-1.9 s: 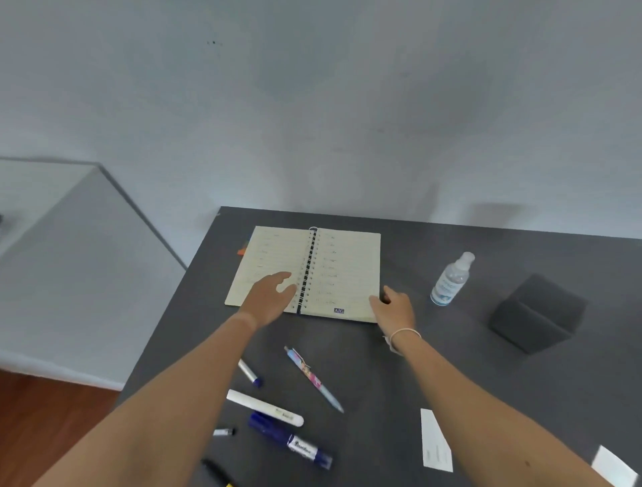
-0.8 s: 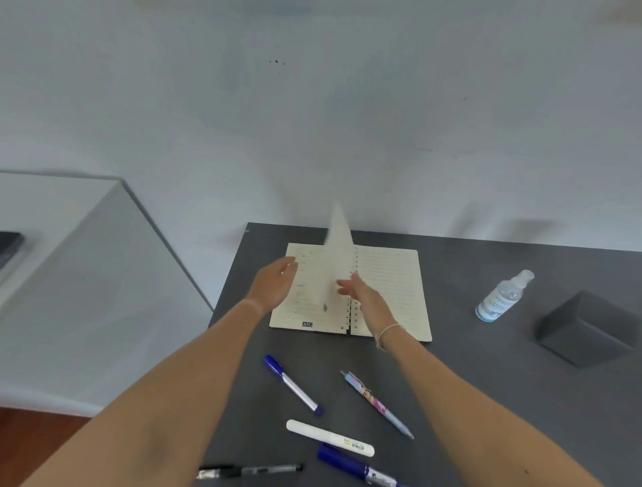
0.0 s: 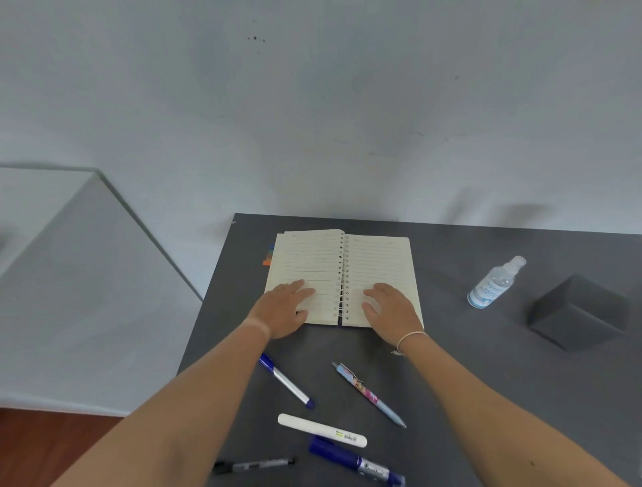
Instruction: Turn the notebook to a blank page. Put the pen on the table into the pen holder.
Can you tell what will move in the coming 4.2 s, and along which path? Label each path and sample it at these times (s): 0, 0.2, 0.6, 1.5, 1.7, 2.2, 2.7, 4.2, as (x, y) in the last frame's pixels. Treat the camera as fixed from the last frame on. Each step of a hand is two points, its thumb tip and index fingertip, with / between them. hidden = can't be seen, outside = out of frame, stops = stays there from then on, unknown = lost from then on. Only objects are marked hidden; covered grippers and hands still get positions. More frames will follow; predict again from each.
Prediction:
slim white marker with blue cap: (287, 382) (287, 382) (287, 382) (274, 387) (255, 395) (231, 438) (265, 348) (618, 249)
light blue and pink patterned pen: (369, 395) (369, 395) (369, 395) (350, 388) (326, 401) (303, 407) (347, 360) outside
white pen: (322, 430) (322, 430) (322, 430) (322, 430) (322, 430) (299, 420) (342, 354) (639, 287)
clear pen with black cap: (251, 465) (251, 465) (251, 465) (251, 465) (251, 465) (248, 446) (274, 350) (585, 234)
left hand: (304, 309)/(312, 286) (300, 312)/(307, 290) (290, 331)/(295, 314) (253, 398)/(251, 398) (232, 407)/(228, 417) (214, 471)/(215, 455) (247, 376)/(251, 374) (616, 275)/(627, 272)
right hand: (365, 302)/(365, 290) (367, 304)/(366, 292) (379, 319)/(379, 306) (359, 400)/(360, 404) (333, 409)/(337, 422) (304, 425)/(309, 409) (351, 375)/(355, 390) outside

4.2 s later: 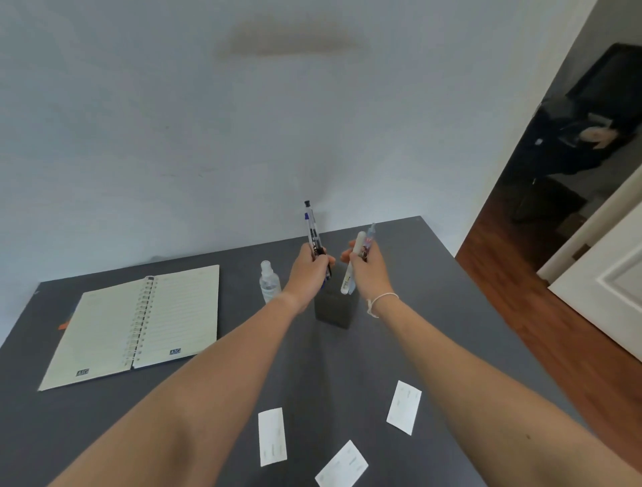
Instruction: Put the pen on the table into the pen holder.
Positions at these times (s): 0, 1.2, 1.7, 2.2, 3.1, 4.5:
slim white marker with blue cap: (314, 239) (306, 378) (316, 370) (310, 272) (321, 284) (321, 284)
light blue and pink patterned pen: (367, 244) (350, 285) stops
thick blue marker: outside outside outside hidden hidden (165, 451)
left hand: (323, 259)/(327, 255) (311, 279)/(317, 269) (321, 376)/(317, 362) (317, 266)/(313, 259) (304, 296)/(302, 287) outside
right hand: (354, 253)/(350, 246) (361, 272)/(353, 258) (383, 284)/(371, 268) (366, 311)/(366, 297) (348, 330)/(358, 314) (154, 475)/(159, 461)

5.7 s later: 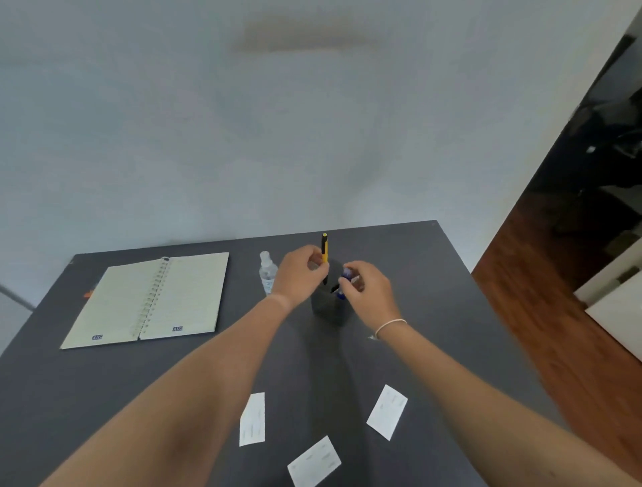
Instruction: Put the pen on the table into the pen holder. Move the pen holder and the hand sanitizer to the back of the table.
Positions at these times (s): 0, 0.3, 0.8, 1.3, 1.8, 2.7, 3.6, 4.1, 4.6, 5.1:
thick blue marker: (344, 281) (325, 212) stops
yellow and black pen: (325, 255) (320, 268) (318, 202) stops
black mesh pen holder: (331, 296) (331, 296) (334, 294) (344, 283) (341, 235) (333, 223) stops
hand sanitizer spray bottle: (268, 273) (268, 273) (268, 273) (268, 273) (268, 273) (268, 273) (268, 273) (283, 267) (371, 224) (360, 223)
left hand: (327, 263)/(326, 262) (328, 266)/(325, 256) (302, 303)/(312, 285) (331, 294)/(324, 276) (333, 250)/(325, 237) (325, 239)/(315, 227) (263, 333)/(261, 317) (265, 320)/(264, 311) (331, 294)/(328, 286) (338, 301)/(337, 288)
right hand: (345, 278)/(343, 273) (354, 286)/(366, 271) (336, 317)/(352, 291) (355, 299)/(362, 276) (353, 251)/(355, 233) (344, 240)/(351, 221) (271, 286)/(280, 259) (280, 268)/(284, 255) (369, 221)/(374, 211) (361, 219)/(360, 208)

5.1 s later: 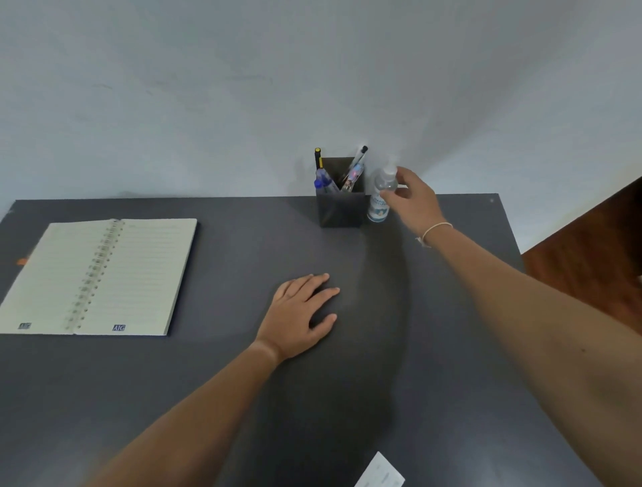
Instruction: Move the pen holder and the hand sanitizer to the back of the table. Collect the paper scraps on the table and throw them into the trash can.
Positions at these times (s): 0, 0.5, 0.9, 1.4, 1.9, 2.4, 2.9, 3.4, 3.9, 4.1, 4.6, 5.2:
narrow white paper scrap: (199, 481) (199, 481) (199, 481) (199, 481) (197, 477) (198, 477) outside outside outside outside outside (313, 468)
white paper scrap: outside outside outside outside outside outside outside outside outside outside (284, 466) (317, 444)
white paper scrap: (380, 473) (380, 473) (380, 473) (380, 473) (380, 473) (380, 473) (380, 473) (380, 473) (380, 473) (380, 473) (372, 471) (389, 458)
left hand: (333, 314)/(335, 289) (332, 315)/(335, 289) (303, 344)/(304, 308) (228, 430)/(240, 386) outside/(206, 463) outside/(193, 449) outside/(184, 457) outside outside outside outside/(259, 474) (287, 469)/(294, 469)
right hand: (384, 192)/(386, 171) (385, 186)/(398, 155) (383, 261)/(393, 226) (304, 421)/(308, 381) outside outside/(283, 484) outside outside outside outside/(271, 478) outside/(388, 452) outside/(395, 457)

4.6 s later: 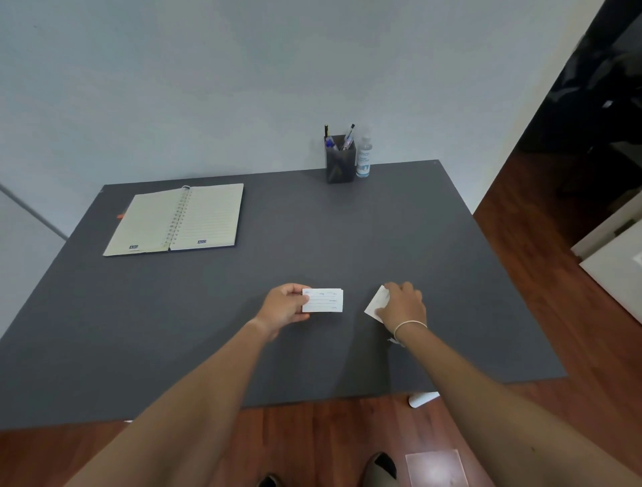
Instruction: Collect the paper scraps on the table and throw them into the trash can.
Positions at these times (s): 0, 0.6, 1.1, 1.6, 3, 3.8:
narrow white paper scrap: (322, 300) (343, 282) (364, 267) (366, 253) (495, 217) (458, 251)
white paper scrap: (324, 300) (343, 282) (362, 268) (366, 255) (490, 221) (454, 255)
white paper scrap: (379, 303) (390, 273) (383, 272) (370, 250) (499, 214) (460, 248)
left hand: (306, 298)/(312, 291) (329, 283)/(334, 278) (351, 268)/(356, 262) (353, 248)/(356, 243) (472, 217)/(466, 210) (469, 227)/(458, 214)
right hand: (380, 309)/(388, 285) (385, 281)/(390, 263) (389, 266)/(388, 263) (383, 244)/(380, 243) (507, 218)/(507, 207) (464, 246)/(464, 247)

